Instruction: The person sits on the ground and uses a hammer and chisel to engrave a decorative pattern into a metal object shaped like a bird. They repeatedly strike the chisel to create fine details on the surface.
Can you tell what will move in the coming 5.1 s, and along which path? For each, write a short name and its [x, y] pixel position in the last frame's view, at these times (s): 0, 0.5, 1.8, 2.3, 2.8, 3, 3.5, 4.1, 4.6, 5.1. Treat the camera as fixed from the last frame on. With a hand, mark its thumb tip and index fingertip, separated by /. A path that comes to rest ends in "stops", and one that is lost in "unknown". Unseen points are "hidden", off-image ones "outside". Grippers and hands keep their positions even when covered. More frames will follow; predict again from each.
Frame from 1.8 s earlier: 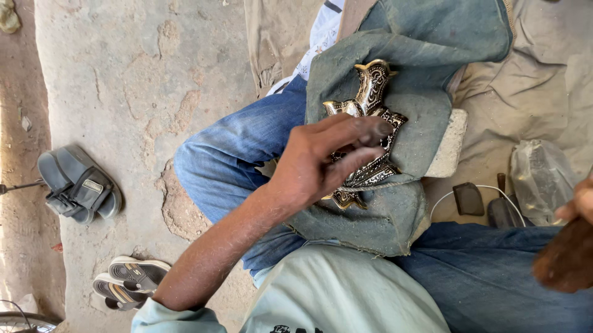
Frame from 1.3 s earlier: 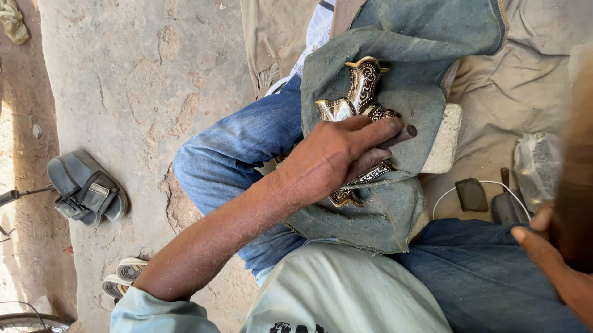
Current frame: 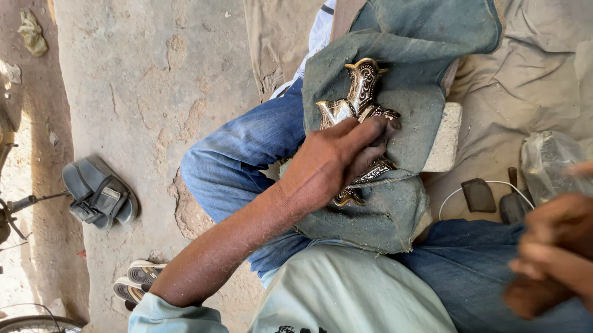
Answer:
wooden striking stick: [565, 245] [529, 164] [481, 180] [537, 193] [549, 228] [552, 229] [500, 201] [565, 234] [490, 182] [472, 188]
small metal chisel: [386, 130] [398, 132] [401, 139] [404, 143] [409, 145] [411, 147] [413, 151] [386, 136] [389, 138] [383, 146]
left hand: [379, 154]/[385, 125] [386, 156]/[395, 120] [390, 159]/[406, 124] [392, 160]/[413, 131] [394, 164]/[420, 134] [396, 165]/[419, 135] [398, 168]/[425, 139] [382, 162]/[382, 140] [380, 160]/[386, 130] [381, 162]/[390, 129]
right hand: [513, 241]/[522, 211] [482, 238]/[506, 197] [479, 238]/[504, 221] [479, 244]/[499, 233] [474, 257]/[493, 234] [475, 261]/[498, 253] [476, 258]/[495, 248] [508, 247]/[523, 235] [492, 236]/[512, 211] [486, 232]/[509, 206]

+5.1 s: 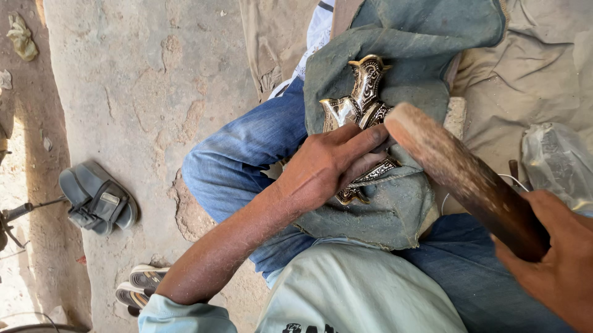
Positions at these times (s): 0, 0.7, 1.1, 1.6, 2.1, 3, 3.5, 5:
wooden striking stick: [473, 183] [473, 176] [566, 222] [555, 127] [545, 171] [527, 218] [519, 226] [518, 209]
small metal chisel: [382, 145] [392, 145] [391, 135] [390, 136] [411, 137] [420, 155] [422, 160] [420, 165]
left hand: [381, 161]/[389, 128] [382, 164]/[394, 133] [382, 159]/[388, 127] [380, 159]/[386, 130] [398, 155]/[420, 124] [402, 172]/[434, 141] [402, 177]/[445, 146] [400, 178]/[448, 158]
right hand: [489, 226]/[510, 199] [487, 229]/[510, 205] [494, 231]/[505, 228] [475, 192]/[504, 171] [476, 225]/[493, 207] [452, 253]/[481, 236] [444, 260]/[466, 244] [445, 239]/[463, 237]

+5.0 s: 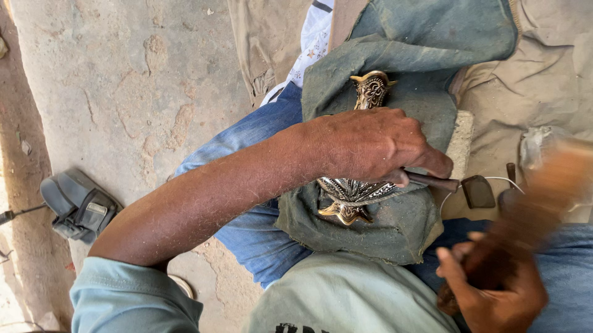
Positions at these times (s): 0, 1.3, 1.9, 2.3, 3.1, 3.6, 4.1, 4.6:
wooden striking stick: [524, 224] [526, 265] [548, 244] [546, 206] [489, 206] [533, 251] [556, 137] [503, 136]
small metal chisel: [428, 180] [429, 175] [417, 118] [439, 139] [443, 136] [432, 95] [423, 98] [413, 97]
left hand: [406, 193]/[458, 174] [404, 182]/[445, 165] [404, 148]/[421, 107] [422, 156]/[446, 125] [430, 148]/[462, 129] [423, 118]/[442, 86] [416, 123]/[433, 87] [403, 124]/[415, 87]
right hand: [448, 250]/[467, 250] [443, 246]/[457, 240] [486, 264]/[515, 222] [481, 262]/[501, 232] [469, 250]/[469, 228] [469, 262]/[495, 225] [482, 218]/[499, 201] [498, 211]/[513, 167]

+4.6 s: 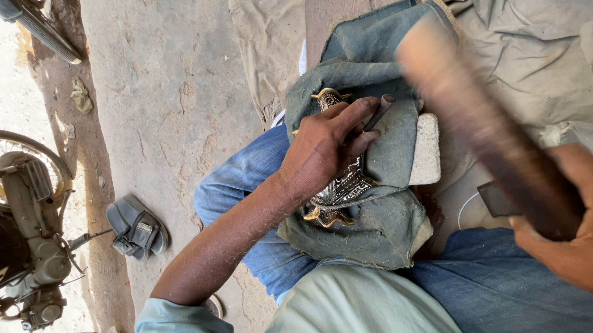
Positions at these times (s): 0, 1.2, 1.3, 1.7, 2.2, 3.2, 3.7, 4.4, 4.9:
wooden striking stick: [496, 139] [477, 153] [525, 136] [510, 144] [525, 135] [491, 117] [450, 99] [448, 112] [451, 101]
small metal chisel: [377, 113] [387, 118] [388, 116] [390, 117] [394, 118] [334, 110] [347, 114] [345, 121] [354, 110]
left hand: [373, 139]/[377, 104] [378, 140]/[390, 103] [380, 141]/[393, 103] [381, 139]/[396, 102] [382, 141]/[397, 105] [358, 129]/[334, 124] [363, 127]/[347, 103] [364, 128]/[351, 107] [365, 130]/[357, 99]
right hand: [503, 218]/[512, 170] [488, 221]/[502, 194] [488, 223]/[504, 193] [483, 217]/[501, 209] [485, 231]/[503, 201] [494, 205]/[502, 187] [545, 140]/[524, 90] [523, 143]/[506, 88] [523, 141]/[506, 80]

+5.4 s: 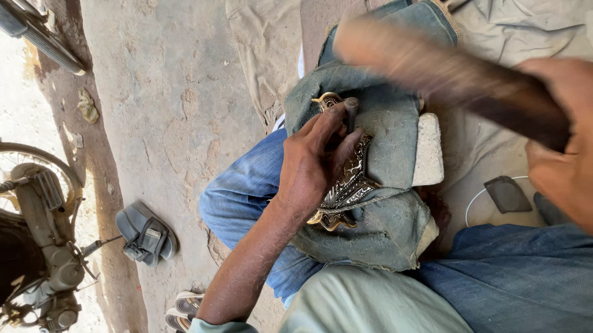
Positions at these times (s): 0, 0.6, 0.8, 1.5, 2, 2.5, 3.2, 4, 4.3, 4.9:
wooden striking stick: [463, 81] [475, 109] [480, 112] [450, 125] [421, 121] [444, 95] [519, 66] [582, 16] [567, 77] [447, 84]
small metal chisel: [350, 113] [358, 112] [360, 114] [326, 135] [331, 138] [336, 130] [356, 120] [287, 161] hidden hidden
left hand: [361, 137]/[351, 100] [364, 134]/[357, 101] [363, 136]/[359, 101] [352, 143]/[332, 136] [352, 141]/[334, 142] [355, 136]/[340, 126] [367, 140]/[355, 119] [314, 177]/[305, 171] [324, 275]/[326, 268] [313, 285]/[313, 271]
right hand: [525, 135]/[508, 83] [531, 135]/[514, 96] [530, 136]/[515, 101] [531, 157]/[523, 136] [516, 157]/[498, 113] [541, 142]/[524, 84] [540, 144]/[537, 96] [546, 131]/[565, 105] [488, 178]/[501, 130] [392, 184]/[402, 135]

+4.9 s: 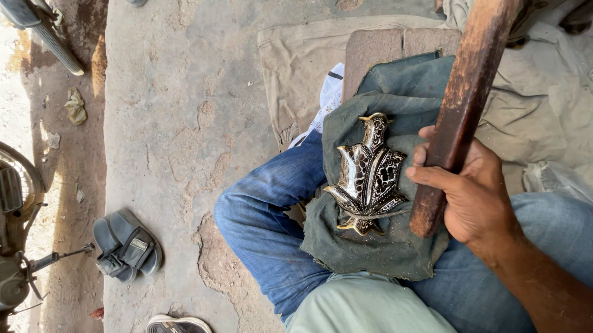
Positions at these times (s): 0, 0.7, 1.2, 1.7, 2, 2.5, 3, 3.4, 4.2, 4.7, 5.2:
wooden striking stick: [463, 102] [482, 122] [534, 212] [505, 197] [484, 209] [502, 206] [557, 211] [506, 221] [582, 216] [520, 217] [575, 206]
small metal chisel: hidden [312, 204] [378, 165] [384, 165] [385, 170] [392, 173] [395, 177] [395, 178] [394, 167] [371, 157] [361, 152]
left hand: [342, 253]/[345, 240] [323, 209]/[326, 190] [374, 181]/[380, 148] [377, 185]/[387, 155] [378, 188]/[391, 160] [383, 186]/[398, 160] [386, 192]/[405, 166] [386, 194]/[405, 166] [385, 184]/[397, 155] [373, 174]/[377, 147] [370, 170]/[358, 155]
right hand: [415, 171]/[425, 136] [441, 175]/[451, 143] [477, 248]/[494, 223] [489, 255]/[511, 223] [492, 259]/[516, 227] [487, 249]/[510, 222] [499, 265]/[524, 244] [498, 266]/[522, 243] [524, 250]/[540, 243] [501, 267]/[519, 241] [521, 219]/[530, 191]

